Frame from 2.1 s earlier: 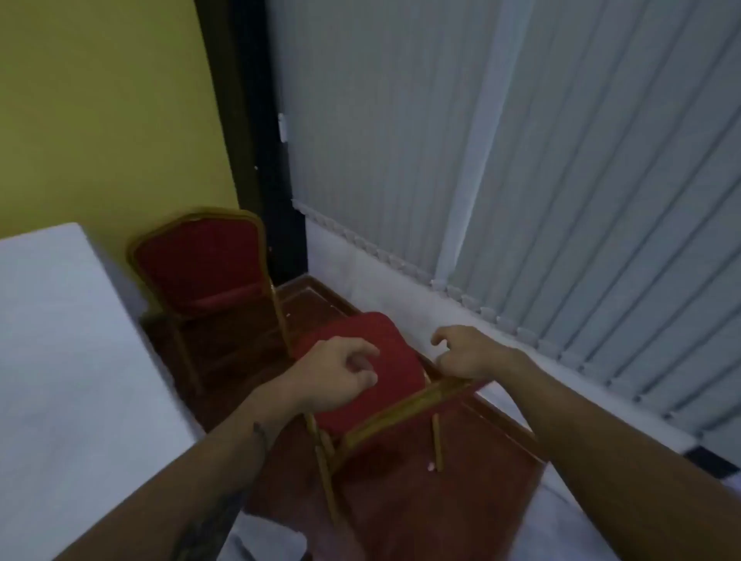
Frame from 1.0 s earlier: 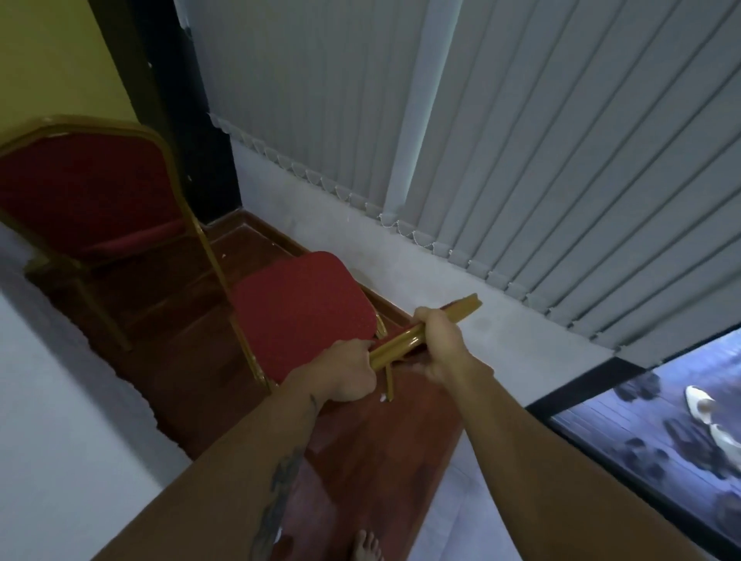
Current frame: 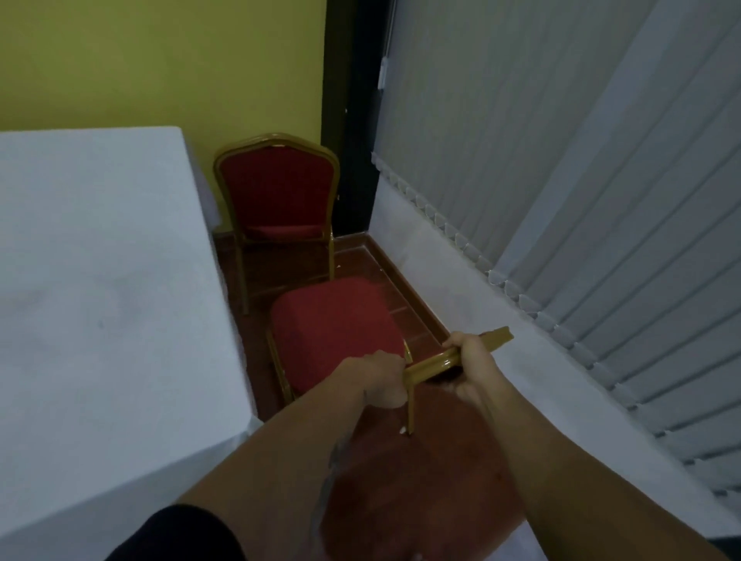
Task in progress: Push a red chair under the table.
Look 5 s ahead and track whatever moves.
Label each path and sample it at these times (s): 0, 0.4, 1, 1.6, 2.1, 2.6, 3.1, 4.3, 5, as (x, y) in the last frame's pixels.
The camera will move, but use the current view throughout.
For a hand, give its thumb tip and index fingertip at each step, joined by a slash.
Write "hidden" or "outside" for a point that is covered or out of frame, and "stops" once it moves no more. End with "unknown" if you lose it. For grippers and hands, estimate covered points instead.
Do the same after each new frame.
red chair with gold frame: (353, 353) (379, 333) (377, 330) (393, 330) (393, 344) (376, 337) (348, 330) (287, 301) (299, 297)
left hand: (398, 392)/(400, 382) (422, 374)/(413, 357) (435, 353)/(422, 330) (462, 361)/(452, 356) (490, 342)/(465, 344) (489, 324)/(468, 327) (461, 286)/(444, 294) (395, 240)/(377, 249) (393, 239)/(372, 252)
right hand: (438, 350)/(444, 350) (446, 320)/(446, 321) (454, 280)/(447, 299) (476, 289)/(456, 294) (485, 278)/(470, 281) (473, 273)/(455, 266) (447, 239)/(424, 230) (365, 204)/(353, 193) (352, 179)/(345, 185)

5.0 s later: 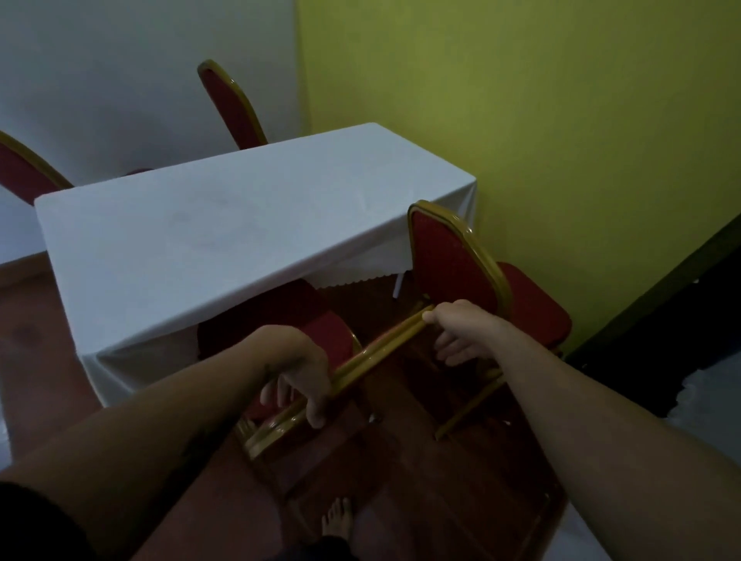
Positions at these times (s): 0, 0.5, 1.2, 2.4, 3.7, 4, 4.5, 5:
red chair with gold frame: (480, 289) (480, 289) (473, 300) (484, 322) (485, 331) (468, 327) (440, 311) (427, 291)
left hand: (316, 422)/(306, 401) (432, 249)/(440, 233) (452, 236)/(449, 233) (464, 298)/(467, 296) (535, 349)/(530, 344) (531, 344)/(526, 337) (524, 327)/(514, 319) (508, 294)/(497, 290)
right hand: (426, 318)/(437, 320) (497, 265)/(497, 253) (485, 280)/(473, 262) (592, 350)/(621, 345) (605, 316)/(608, 320) (590, 304)/(592, 308) (560, 279)/(558, 279) (535, 246)/(531, 246)

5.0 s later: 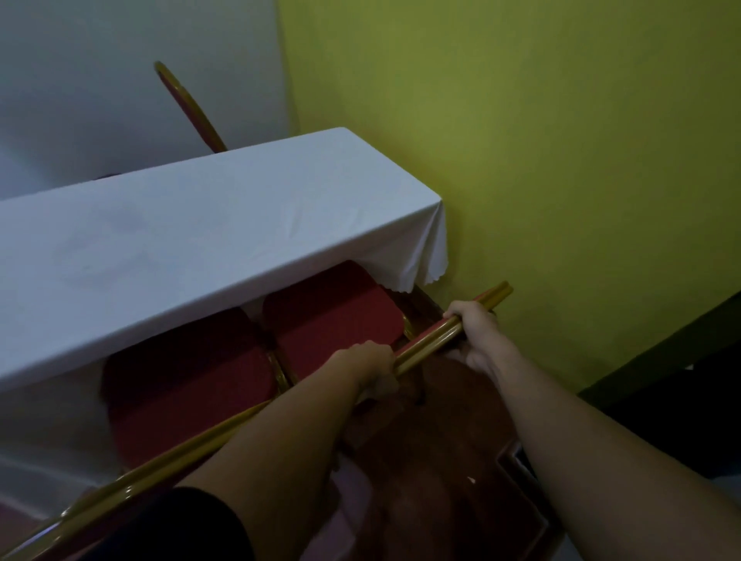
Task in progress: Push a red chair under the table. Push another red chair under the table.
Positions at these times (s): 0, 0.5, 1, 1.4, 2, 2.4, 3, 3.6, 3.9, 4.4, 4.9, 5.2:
red chair with gold frame: (365, 333) (360, 321) (360, 319) (353, 307) (352, 299) (325, 291) stops
left hand: (392, 382)/(388, 371) (389, 358)/(394, 340) (384, 354)/(392, 338) (374, 338)/(378, 320) (369, 328)/(370, 314) (254, 324)/(270, 307) outside outside outside outside outside outside
right hand: (443, 315)/(451, 309) (437, 294)/(448, 288) (435, 295)/(442, 294) (424, 280)/(428, 278) (416, 266)/(426, 268) (372, 260)/(398, 237) outside outside outside outside outside outside

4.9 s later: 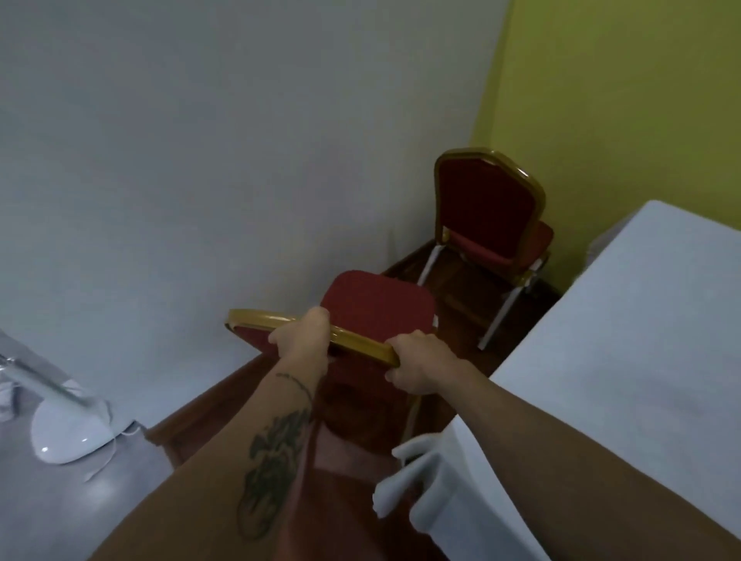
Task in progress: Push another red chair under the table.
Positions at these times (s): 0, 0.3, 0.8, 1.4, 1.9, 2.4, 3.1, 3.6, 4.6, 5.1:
red chair with gold frame and white-wrapped legs: (359, 341) (357, 320) (394, 317) (416, 301) (410, 292) (404, 298) (391, 331) (402, 331) (464, 345) (472, 346)
left hand: (329, 315)/(301, 325) (311, 287)/(298, 295) (329, 256)/(329, 258) (362, 220)/(362, 220) (357, 198)/(367, 205) (339, 197)/(349, 208) (326, 220)/(330, 220) (351, 208)/(354, 207) (436, 208)/(445, 216) (451, 203)/(439, 205)
right hand: (387, 374)/(388, 365) (359, 345)/(363, 341) (337, 321)/(349, 321) (353, 277)/(368, 288) (347, 250)/(361, 260) (320, 254)/(333, 261) (289, 267)/(309, 279) (308, 248)/(328, 260) (388, 249)/(417, 257) (398, 232)/(433, 248)

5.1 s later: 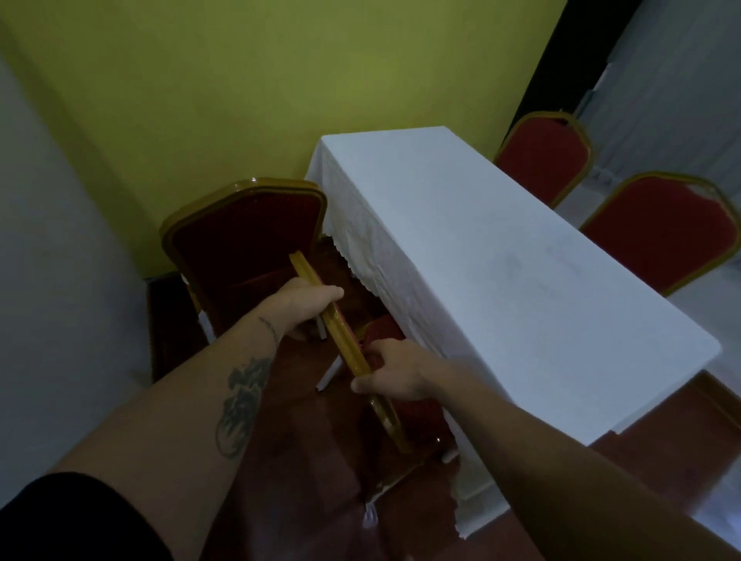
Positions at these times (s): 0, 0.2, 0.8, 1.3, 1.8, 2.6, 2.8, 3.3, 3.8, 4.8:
red chair with gold frame and white-wrapped legs: (245, 260) (245, 260) (255, 231) (242, 241) (250, 252) (254, 252) (257, 258) (248, 285) (265, 277) (309, 244)
left hand: (339, 287)/(327, 301) (299, 249)/(288, 259) (227, 203)/(220, 186) (220, 216)/(232, 211) (168, 224)/(169, 217) (189, 199)/(142, 205) (172, 202)/(130, 207) (124, 208)/(110, 207) (153, 190)/(144, 190) (250, 159)/(242, 155)
right hand: (348, 381)/(366, 346) (343, 302)/(347, 285) (294, 203)/(291, 186) (272, 205)/(277, 194) (232, 217)/(244, 213) (238, 239)/(244, 229) (215, 247)/(224, 239) (129, 262)/(156, 251) (145, 239)/(170, 229) (252, 202)/(268, 196)

